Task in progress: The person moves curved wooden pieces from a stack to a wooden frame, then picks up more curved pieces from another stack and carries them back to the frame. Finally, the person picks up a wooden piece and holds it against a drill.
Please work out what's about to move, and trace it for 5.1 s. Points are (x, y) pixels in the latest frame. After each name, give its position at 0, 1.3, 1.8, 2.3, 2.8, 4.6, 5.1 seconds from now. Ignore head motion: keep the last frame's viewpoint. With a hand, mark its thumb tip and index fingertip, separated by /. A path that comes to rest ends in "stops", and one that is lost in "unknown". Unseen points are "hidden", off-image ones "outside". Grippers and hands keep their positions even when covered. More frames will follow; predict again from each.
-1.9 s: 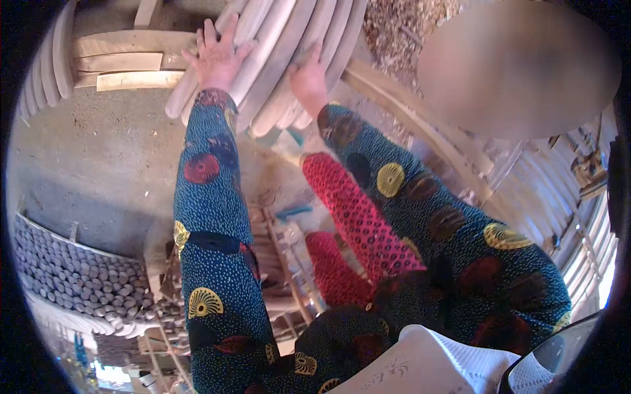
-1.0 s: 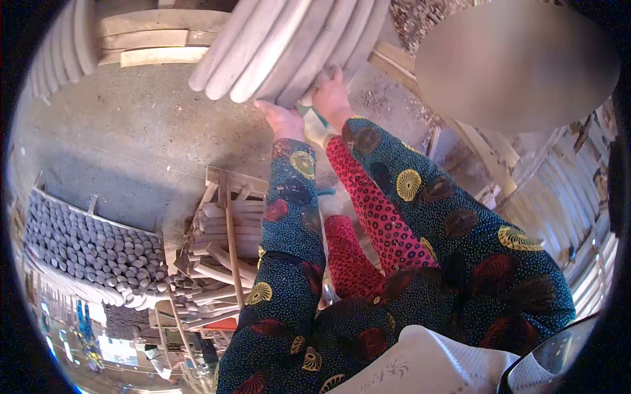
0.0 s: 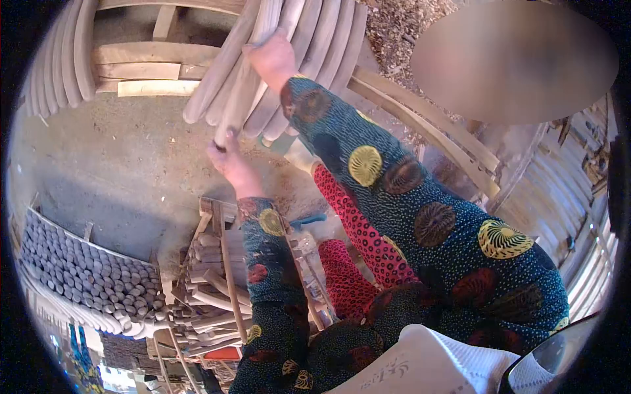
curved wooden piece: (250, 64) (267, 60) (267, 60) (267, 60) (267, 60) hidden hidden
curved wooden piece: (299, 47) (291, 56) (285, 67) (285, 67) (285, 67) hidden hidden
curved wooden piece: (317, 54) (317, 54) (298, 70) (307, 73) (307, 73) hidden hidden
curved wooden piece: (332, 59) (332, 59) (332, 59) (325, 76) (323, 78) hidden hidden
curved wooden piece: (347, 65) (347, 65) (347, 65) (347, 65) (325, 94) hidden hidden
bundle of curved wooden pieces: hidden hidden hidden hidden hidden (272, 317) (284, 334)
left hand: (230, 131)/(220, 134) (223, 123)/(224, 128) (261, 144)/(256, 147) (286, 136)/(282, 141) (297, 134)/(285, 133) (270, 316)/(264, 310) (285, 333)/(273, 320)
right hand: (250, 47)/(281, 34) (271, 44)/(291, 40) (293, 57)/(328, 38) (324, 70)/(341, 57) (338, 85)/(345, 75) (276, 332)/(263, 319) (291, 349)/(272, 338)

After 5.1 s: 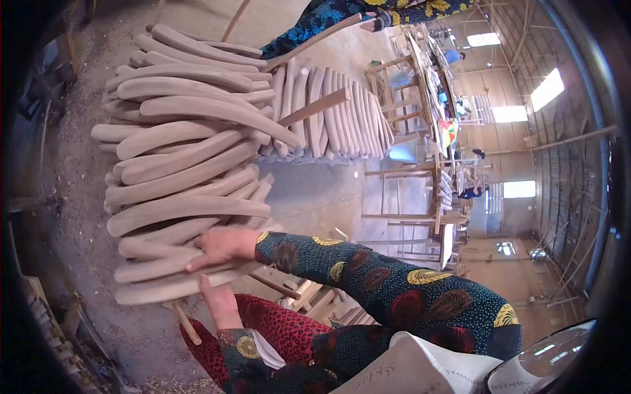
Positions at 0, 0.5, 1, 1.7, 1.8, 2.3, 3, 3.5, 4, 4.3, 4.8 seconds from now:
bundle of curved wooden pieces: (192, 268) (157, 243) (160, 267) (186, 378) outside hidden hidden hidden hidden hidden hidden
left hand: (197, 275)/(199, 260) (184, 233)/(181, 222) (178, 259)/(182, 241) (209, 325)/(195, 296) (206, 365)/(193, 337) unknown
right hand: (190, 269)/(207, 251) (176, 230)/(181, 210) (184, 242)/(185, 214) (196, 281)/(189, 254) (191, 324)/(175, 280) unknown

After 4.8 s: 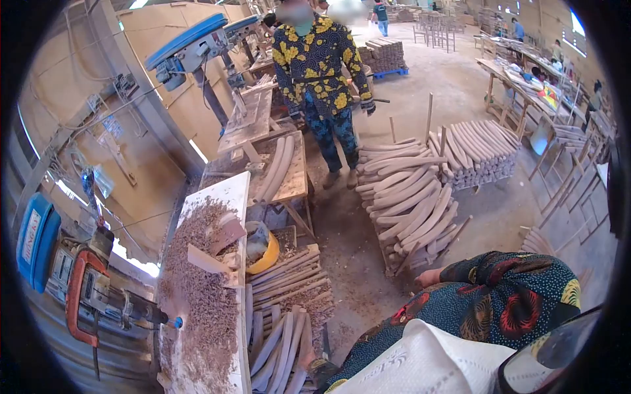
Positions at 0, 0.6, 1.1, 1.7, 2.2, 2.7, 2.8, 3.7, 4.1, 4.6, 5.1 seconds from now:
left hand: (290, 349)/(295, 347) (292, 351)/(298, 348) (297, 333)/(303, 327) (319, 313)/(319, 310) (357, 332)/(348, 326) (323, 309)/(311, 297) (324, 303)/(318, 295) (377, 328)/(373, 313) (451, 261)/(445, 231) unknown
right hand: (422, 293)/(416, 287) (428, 288)/(429, 284) (426, 286)/(423, 286) (435, 283)/(433, 276) (431, 307)/(430, 300) (451, 306)/(450, 302) (452, 313)/(453, 308) (487, 344)/(491, 342) (480, 299)/(495, 280) unknown

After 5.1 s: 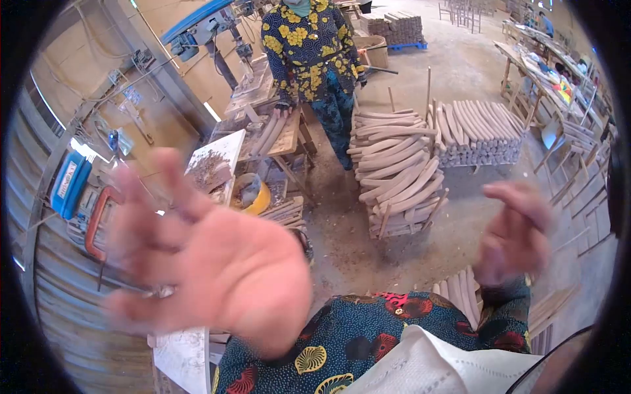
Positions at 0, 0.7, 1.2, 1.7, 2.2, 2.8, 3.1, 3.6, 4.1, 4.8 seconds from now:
left hand: (223, 354)/(102, 302) (309, 316)/(307, 310) (313, 280)/(305, 267) (286, 279)/(276, 267) (292, 284)/(284, 273) (290, 283)/(286, 276) (291, 287)/(288, 280) (288, 280)/(286, 272) (282, 268)/(280, 260) (252, 291)/(248, 286)
right hand: (482, 237)/(515, 209) (433, 307)/(435, 303) (411, 272)/(413, 263) (434, 302)/(438, 295) (393, 276)/(396, 268) (384, 267)/(386, 260) (393, 256)/(396, 248) (414, 267)/(417, 260) (415, 264)/(417, 256) (398, 247)/(396, 241)

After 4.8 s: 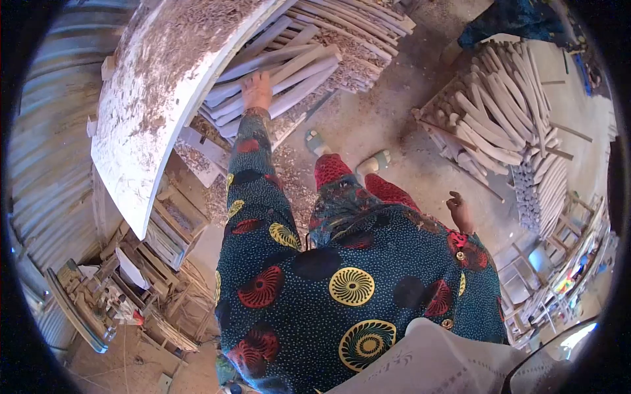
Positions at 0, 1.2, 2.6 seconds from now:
curved wooden piece: (271, 79) (100, 184) (98, 235)
left hand: (266, 86)/(265, 74) (116, 224)/(94, 204) (119, 265)/(99, 253)
right hand: (448, 203)/(451, 193) (132, 59)/(129, 52) (100, 160)/(105, 146)

